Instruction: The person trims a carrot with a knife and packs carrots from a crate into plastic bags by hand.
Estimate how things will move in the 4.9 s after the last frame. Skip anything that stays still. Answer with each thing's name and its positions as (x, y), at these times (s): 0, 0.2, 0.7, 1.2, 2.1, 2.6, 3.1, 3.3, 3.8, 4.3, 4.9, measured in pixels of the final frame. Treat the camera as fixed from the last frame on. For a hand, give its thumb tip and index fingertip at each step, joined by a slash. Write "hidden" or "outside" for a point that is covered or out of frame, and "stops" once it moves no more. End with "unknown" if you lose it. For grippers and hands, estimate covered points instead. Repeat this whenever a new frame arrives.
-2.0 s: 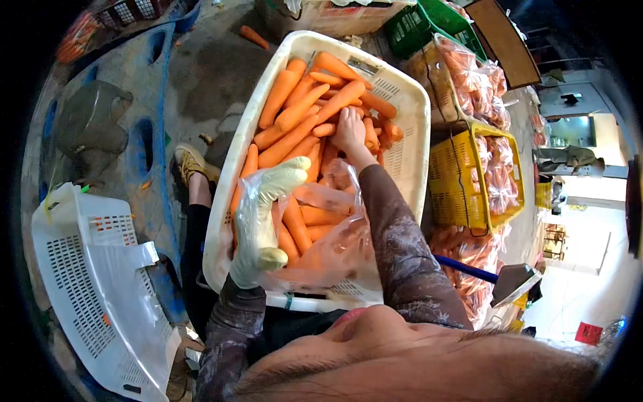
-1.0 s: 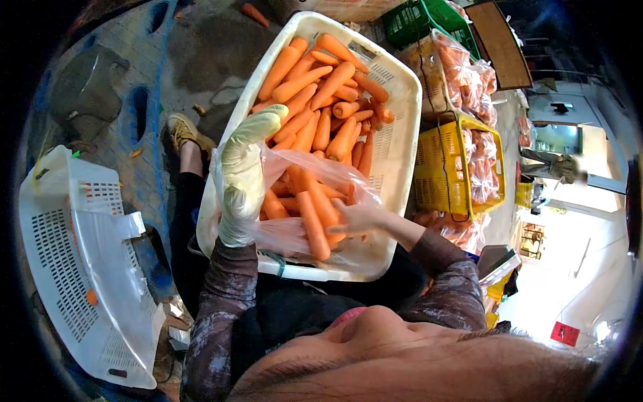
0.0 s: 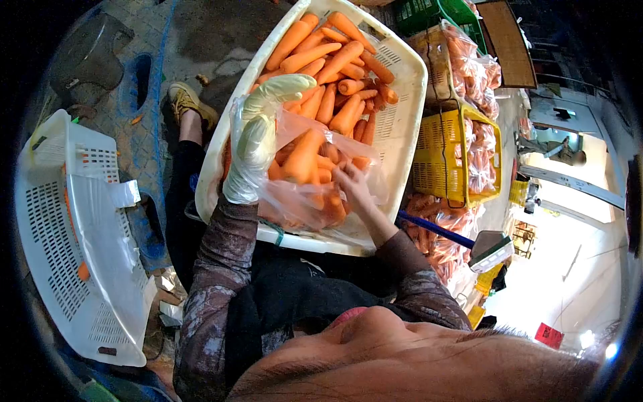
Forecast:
clear plastic bag of carrots: (309, 176) (303, 176) (306, 177) (310, 142) (302, 164) (300, 143) (315, 172) (320, 188) (339, 197) (456, 318) outside
long carrot: hidden hidden (377, 169) (349, 51) hidden hidden hidden hidden hidden hidden hidden
pair of thick carrots: hidden hidden hidden (305, 61) (294, 146) (288, 144) (301, 159) (305, 167) (322, 169) hidden hidden
pair of carrots: hidden hidden hidden hidden hidden (284, 75) (305, 96) (365, 105) hidden hidden hidden
left hand: (266, 110)/(301, 87) (278, 126)/(296, 92) (296, 136)/(317, 103) (281, 146)/(304, 106) (264, 115)/(291, 78) (261, 126)/(287, 77) (274, 108)/(291, 78) (277, 111)/(296, 76) (358, 177)/(360, 136) (492, 361)/(478, 307) outside
right hand: (333, 175)/(331, 171) (329, 204)/(331, 187) (408, 195)/(427, 181) (329, 47)/(333, 60) (335, 165)/(323, 124) (311, 79)/(294, 63) (338, 99)/(339, 82) (378, 134)/(389, 110) (388, 171)/(389, 160) (488, 266)/(494, 270) (487, 385)/(494, 381)

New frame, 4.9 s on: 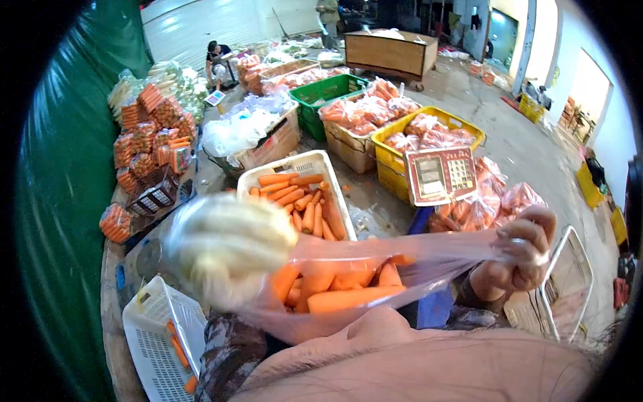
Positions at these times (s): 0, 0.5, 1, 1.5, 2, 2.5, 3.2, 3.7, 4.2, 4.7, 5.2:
clear plastic bag of carrots: (337, 284) (452, 259) (448, 286) (448, 284) (438, 289) (437, 295) (431, 287) (435, 288) (434, 291) (434, 287) (439, 280)
left hand: (189, 262)/(251, 262) (427, 80)/(451, 108) (444, 228)/(447, 228) (447, 220)/(451, 230) (439, 256)/(440, 264) (428, 260)/(434, 265) (423, 231)/(434, 233) (426, 236)/(439, 243) (428, 234)/(438, 247) (424, 227)/(437, 245) (428, 226)/(435, 239)
right hand: (485, 258)/(503, 239) (589, 253)/(586, 252) (504, 294)/(505, 289) (508, 282)/(509, 276) (460, 298)/(462, 299) (428, 282)/(434, 281) (447, 307)/(455, 294) (440, 303)/(451, 288) (432, 304)/(442, 284) stops

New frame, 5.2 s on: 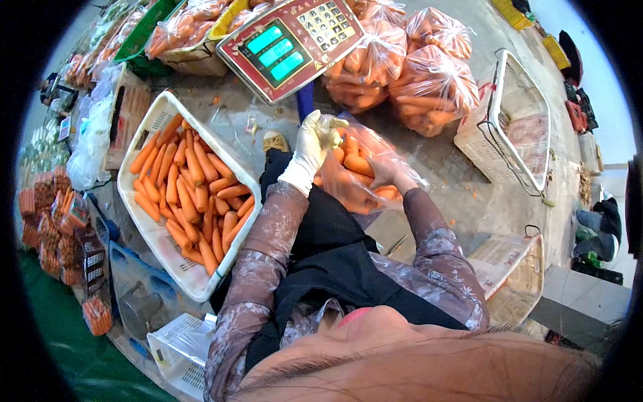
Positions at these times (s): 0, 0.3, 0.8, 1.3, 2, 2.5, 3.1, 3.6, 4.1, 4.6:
clear plastic bag of carrots: (364, 169) (367, 166) (365, 168) (367, 167) (366, 171) (380, 178) (364, 180) (390, 183) (387, 181) (381, 175)
pair of carrots: hidden hidden hidden hidden (360, 136) (316, 140) (214, 202) stops
left hand: (315, 109)/(333, 120) (316, 108)/(341, 119) (316, 110)/(339, 122) (313, 112)/(340, 123) (322, 122)/(336, 127) (331, 123)/(342, 130) (338, 124)/(344, 132) (357, 187)/(376, 172) (401, 176)/(409, 138) (401, 204)/(416, 176)
right hand: (372, 186)/(371, 163) (367, 160)/(377, 153) (367, 150)/(380, 141) (347, 200)/(355, 198) (346, 153)/(365, 139) (300, 198)/(288, 157) (379, 141)/(399, 124) (430, 132)/(426, 132) (407, 155)/(410, 149) (370, 181)/(372, 156)

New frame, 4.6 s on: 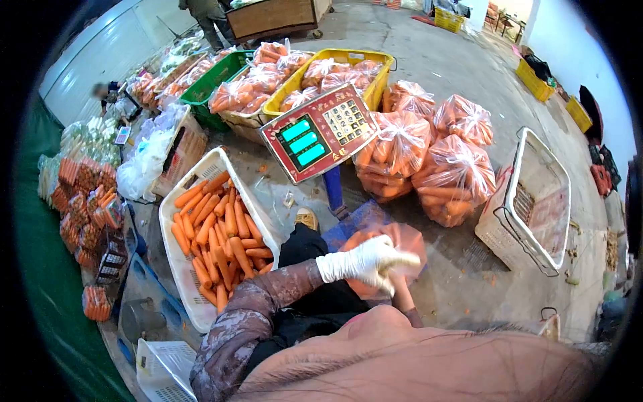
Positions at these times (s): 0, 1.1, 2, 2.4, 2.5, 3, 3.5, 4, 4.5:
clear plastic bag of carrots: (382, 256) (384, 257) (380, 258) (378, 255) (387, 254) (426, 92) (398, 88) hidden hidden
left hand: (394, 283)/(411, 258) (384, 232)/(394, 234) (387, 248)/(389, 246) (319, 241)/(324, 220) (279, 239)/(279, 224) (246, 239)/(244, 232) (239, 257)/(240, 252) (219, 328)/(217, 326) outside
right hand: (375, 262)/(380, 241) (403, 272)/(389, 270) (374, 265)/(379, 260) (397, 240)/(400, 238) (411, 228)/(413, 226) (450, 51)/(449, 62) (409, 101)/(407, 100) (314, 230)/(318, 234) (253, 241)/(260, 244)

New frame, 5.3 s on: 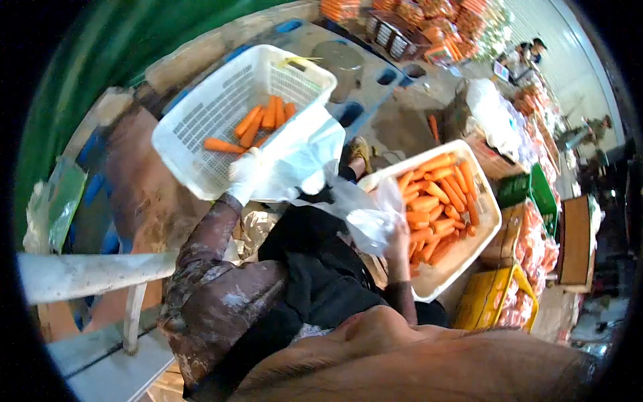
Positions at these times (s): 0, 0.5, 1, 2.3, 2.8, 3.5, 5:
thin clear plastic bag: (364, 213) (442, 251) (445, 259) (432, 232) (453, 174) (452, 182) (412, 225)
handful of carrots: hidden hidden hidden hidden (420, 230) (434, 223) hidden
left hand: (264, 161)/(253, 156) (405, 222)/(412, 201) (432, 238)/(438, 232) (446, 188)/(446, 184) (428, 159)/(429, 162) (441, 195)/(444, 189) (411, 189)/(408, 184)
right hand: (395, 220)/(392, 214) (461, 265)/(460, 255) (470, 261)/(466, 255) (474, 240)/(470, 238) (411, 228)/(422, 241) (426, 215)/(428, 222) (445, 219)/(442, 228)

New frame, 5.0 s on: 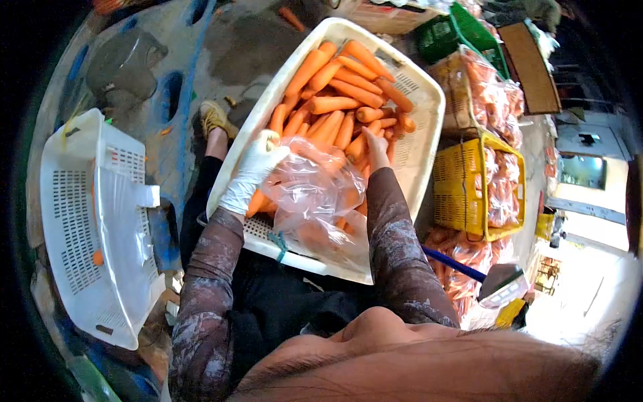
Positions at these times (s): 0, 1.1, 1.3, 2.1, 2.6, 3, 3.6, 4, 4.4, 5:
thin clear plastic bag: (316, 196) (311, 204) (312, 206) (305, 207) (301, 206) (304, 211) (304, 216) (304, 228) (305, 219) (308, 236)
handful of carrots: (362, 143) (305, 215) (303, 207) (308, 213) (307, 214) (309, 215) (310, 225) (312, 234) (314, 226) (309, 243)
handful of slender carrots: hidden hidden hidden (340, 133) (329, 136) (328, 141) (314, 130) (295, 128) (354, 148) (293, 197)
left hand: (284, 148)/(277, 142) (254, 200)/(229, 172) (274, 202)/(240, 169) (277, 195)/(281, 197) (276, 195)/(280, 196) (279, 198)/(284, 202) (282, 206)/(289, 180) (247, 228)/(266, 192) (234, 192)/(253, 165) (221, 211)/(249, 174)
right hand: (364, 130)/(367, 139) (305, 225)/(302, 201) (300, 220)/(301, 194) (331, 114)/(351, 124) (323, 119)/(325, 124) (320, 127)/(322, 125) (300, 149)/(305, 131) (289, 157)/(303, 133) (359, 145)/(367, 134) (314, 196)/(312, 189)

